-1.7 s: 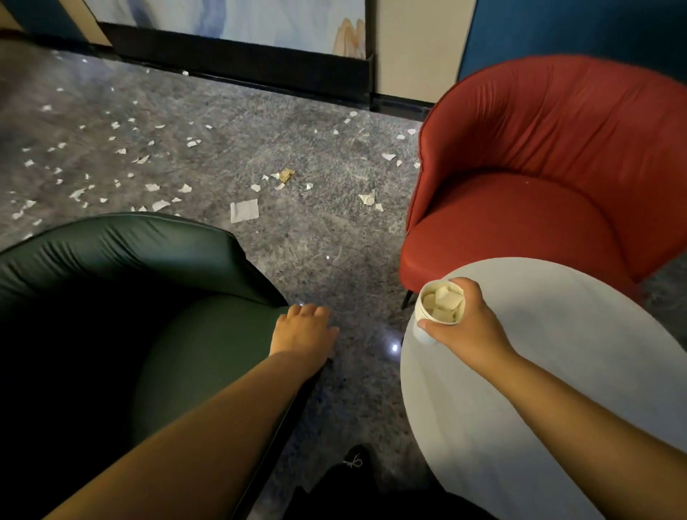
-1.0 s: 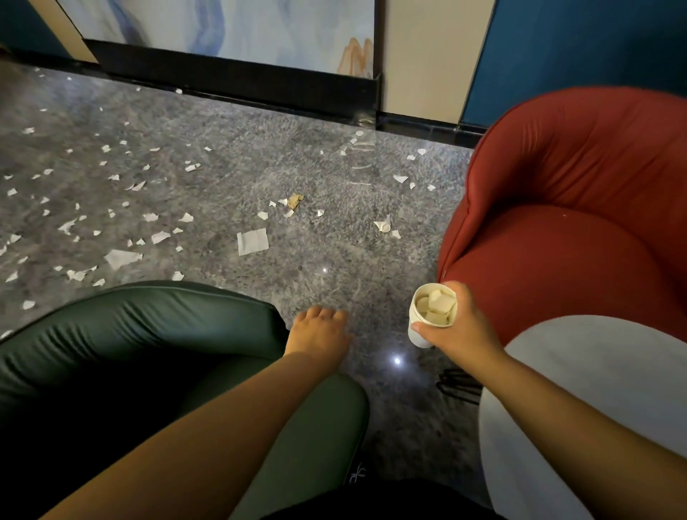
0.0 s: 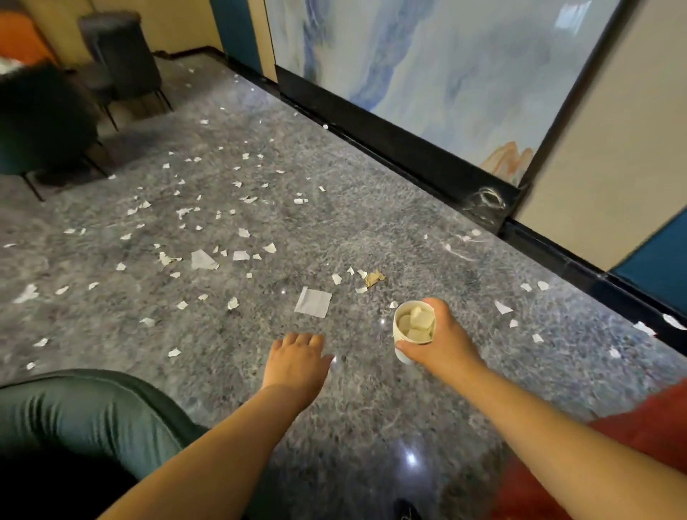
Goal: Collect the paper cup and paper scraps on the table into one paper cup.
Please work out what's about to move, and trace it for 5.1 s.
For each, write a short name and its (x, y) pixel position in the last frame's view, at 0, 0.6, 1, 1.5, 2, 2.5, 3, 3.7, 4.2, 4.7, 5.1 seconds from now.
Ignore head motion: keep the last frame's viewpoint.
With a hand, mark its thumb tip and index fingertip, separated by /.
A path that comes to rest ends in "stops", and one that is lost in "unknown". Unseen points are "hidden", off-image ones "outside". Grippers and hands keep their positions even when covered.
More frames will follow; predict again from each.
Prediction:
paper cup filled with scraps: (413, 326) (333, 237) (293, 182) (284, 135) (257, 105) (224, 77) (208, 65) (172, 43) (153, 34) (137, 24) (114, 22)
left hand: (332, 349)/(321, 334) (267, 276)/(258, 271) (241, 214)/(235, 212) (244, 159)/(238, 160) (222, 129)/(218, 131) (190, 101)/(187, 103) (178, 82)/(174, 85) (151, 62)/(148, 66) (133, 53)/(130, 56) (118, 41)/(116, 45) (100, 38)/(97, 42)
right hand: (396, 341)/(417, 301) (320, 248)/(331, 220) (282, 190)/(294, 168) (276, 139)/(285, 126) (250, 109)/(256, 98) (217, 80)/(224, 72) (202, 67)/(207, 60) (167, 46)/(171, 40) (149, 37)/(152, 31) (133, 27)/(135, 22) (111, 24)/(112, 20)

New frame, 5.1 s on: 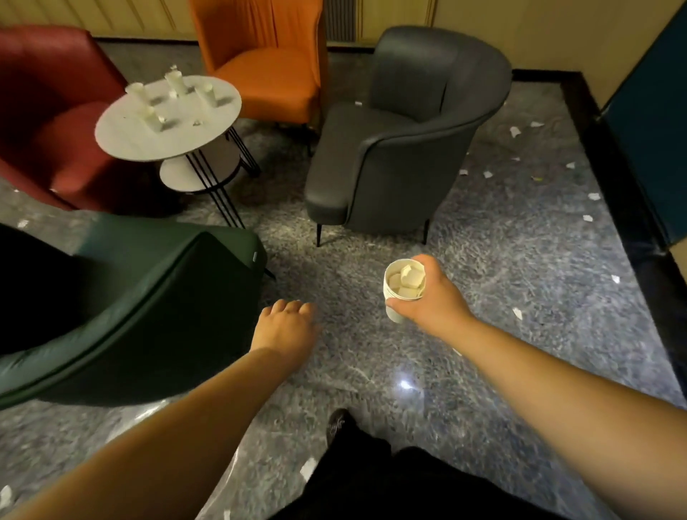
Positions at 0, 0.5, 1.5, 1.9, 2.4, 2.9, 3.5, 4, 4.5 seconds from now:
paper cup filled with scraps: (404, 284) (359, 183) (268, 87) (238, 66) (204, 53) (193, 62) (182, 71) (170, 75) (175, 78)
empty white paper cup: (151, 119) (151, 119) (151, 119) (151, 119) (151, 119) (151, 119) (151, 119) (126, 80) (134, 87)
left hand: (318, 315)/(311, 299) (305, 219)/(298, 212) (236, 125)/(230, 126) (205, 101)/(201, 103) (172, 82)/(166, 86) (150, 93)/(142, 95) (146, 122)/(150, 105) (128, 82)/(118, 68) (137, 91)/(129, 79)
right hand: (384, 298)/(406, 261) (345, 193)/(360, 168) (260, 95)/(266, 77) (230, 74)/(237, 56) (199, 60)/(201, 47) (188, 68)/(191, 57) (173, 79)/(184, 68) (160, 82)/(173, 73) (165, 85)/(178, 73)

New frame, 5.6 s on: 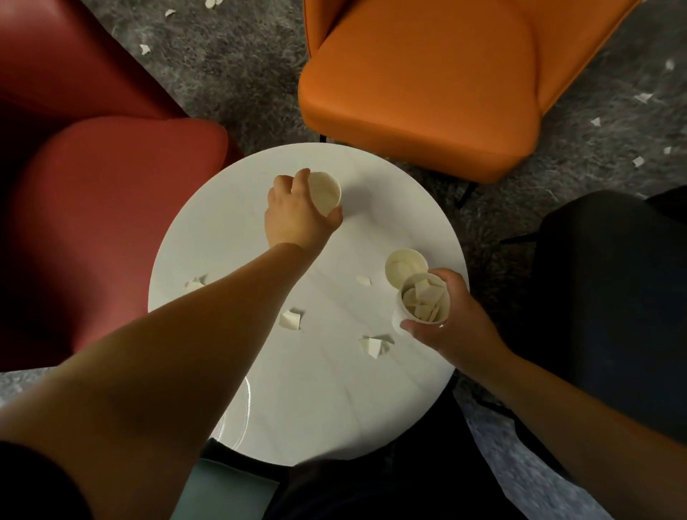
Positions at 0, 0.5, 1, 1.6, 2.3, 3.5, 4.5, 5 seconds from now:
paper cup filled with scraps: (423, 300) (444, 295) (463, 298) (432, 264) (397, 270) (403, 269) (417, 267) (414, 265)
empty white paper cup: (323, 193) (341, 201) (397, 264) (394, 275) hidden hidden hidden hidden
crumpled paper scrap: (375, 346) (375, 346) (375, 346) (375, 346) (375, 346) (375, 346) (413, 264) hidden
left hand: (340, 205)/(304, 169) (362, 212)/(326, 176) (414, 284)/(386, 236) (396, 300)/(370, 244) (292, 323)/(284, 314) (380, 353)/(374, 330) (398, 277)/(395, 268) (388, 265)/(393, 249)
right hand: (398, 321)/(423, 274) (421, 318)/(443, 274) (439, 321)/(464, 272) (409, 289)/(435, 234) (378, 297)/(396, 243) (384, 295)/(402, 239) (393, 292)/(407, 242) (392, 291)/(411, 242)

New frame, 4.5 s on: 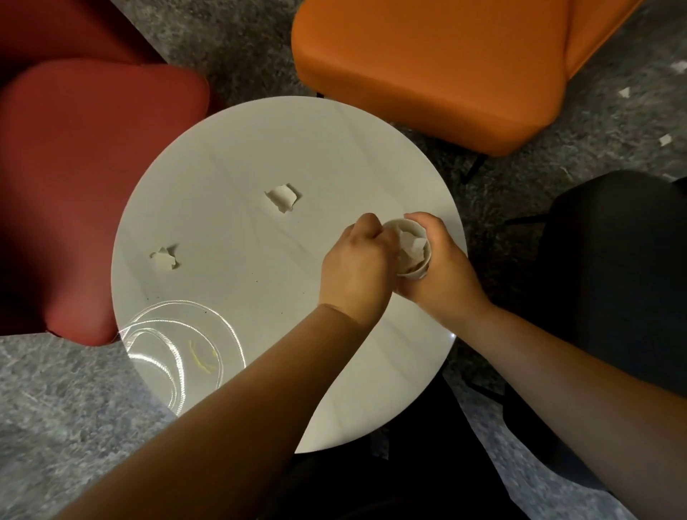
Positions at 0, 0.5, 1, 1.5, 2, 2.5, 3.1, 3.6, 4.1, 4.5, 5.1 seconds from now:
paper cup filled with scraps: (409, 248) (406, 246) (408, 243) (405, 243) (368, 241) (343, 218) (312, 241) (265, 256) (239, 248) (251, 251) (290, 255)
tiny paper scrap: (351, 259) (351, 259) (351, 259) (347, 253) (292, 224) hidden hidden hidden hidden hidden hidden
large curled paper scrap: (282, 197) (282, 197) (282, 197) (282, 197) (282, 197) (280, 196) (296, 242) (266, 253) (232, 248) (243, 249) hidden
jagged paper scrap: (163, 258) (163, 258) (163, 258) (163, 258) (163, 258) (163, 258) (163, 258) (163, 258) (163, 258) (157, 257) (274, 248)
left hand: (387, 258)/(384, 248) (376, 244)/(383, 225) (352, 259)/(344, 246) (343, 248)/(340, 250) (299, 215)/(302, 207) (282, 197)/(268, 180) (297, 230)/(291, 227) (267, 242)/(245, 225) (148, 259)/(148, 243) (161, 258)/(164, 250) (286, 254)/(269, 231)
right hand: (380, 276)/(400, 219) (379, 275)/(404, 218) (383, 271)/(410, 214) (380, 271)/(405, 213) (343, 272)/(366, 214) (321, 250)/(346, 189) (285, 277)/(297, 213) (249, 291)/(250, 233) (227, 282)/(232, 220) (237, 285)/(247, 222) (270, 289)/(276, 231)

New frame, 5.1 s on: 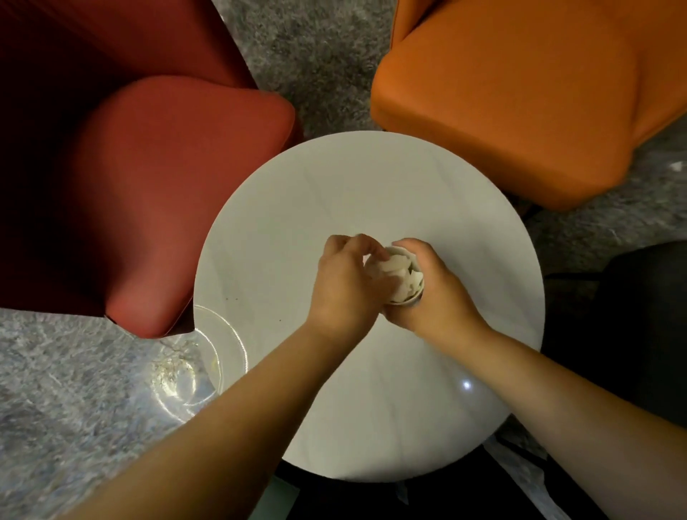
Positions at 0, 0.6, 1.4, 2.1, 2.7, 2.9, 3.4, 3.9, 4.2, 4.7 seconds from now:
paper cup filled with scraps: (399, 276) (462, 297) (575, 288) (605, 141) (638, 79) (659, 53) outside outside outside outside
left hand: (397, 274)/(386, 251) (457, 295)/(442, 280) (422, 330)/(387, 295) (476, 278)/(434, 262) (515, 202)/(470, 190) (528, 168)/(482, 157) (526, 12)/(487, 14) outside outside outside
right hand: (375, 305)/(389, 251) (440, 328)/(450, 276) (544, 317)/(576, 247) (585, 184)/(590, 113) (624, 114)/(617, 45) (642, 87)/(643, 20) outside outside outside outside

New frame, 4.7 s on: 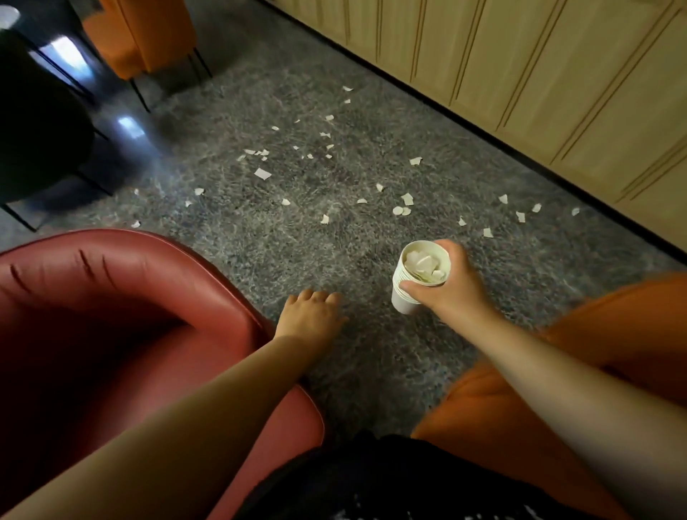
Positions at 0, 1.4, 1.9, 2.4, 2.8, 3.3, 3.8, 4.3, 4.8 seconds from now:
paper cup filled with scraps: (421, 271) (282, 81) (227, 49) (182, 7) (148, 1) outside outside outside outside
left hand: (348, 314)/(341, 293) (244, 133)/(236, 133) (187, 95)/(180, 96) (149, 51)/(143, 55) (122, 42)/(117, 48) (80, 23)/(76, 27) (60, 4)/(56, 8) outside outside
right hand: (403, 290)/(430, 249) (276, 96)/(282, 70) (221, 60)/(227, 40) (178, 18)/(180, 1) (145, 9)/outside outside outside outside outside

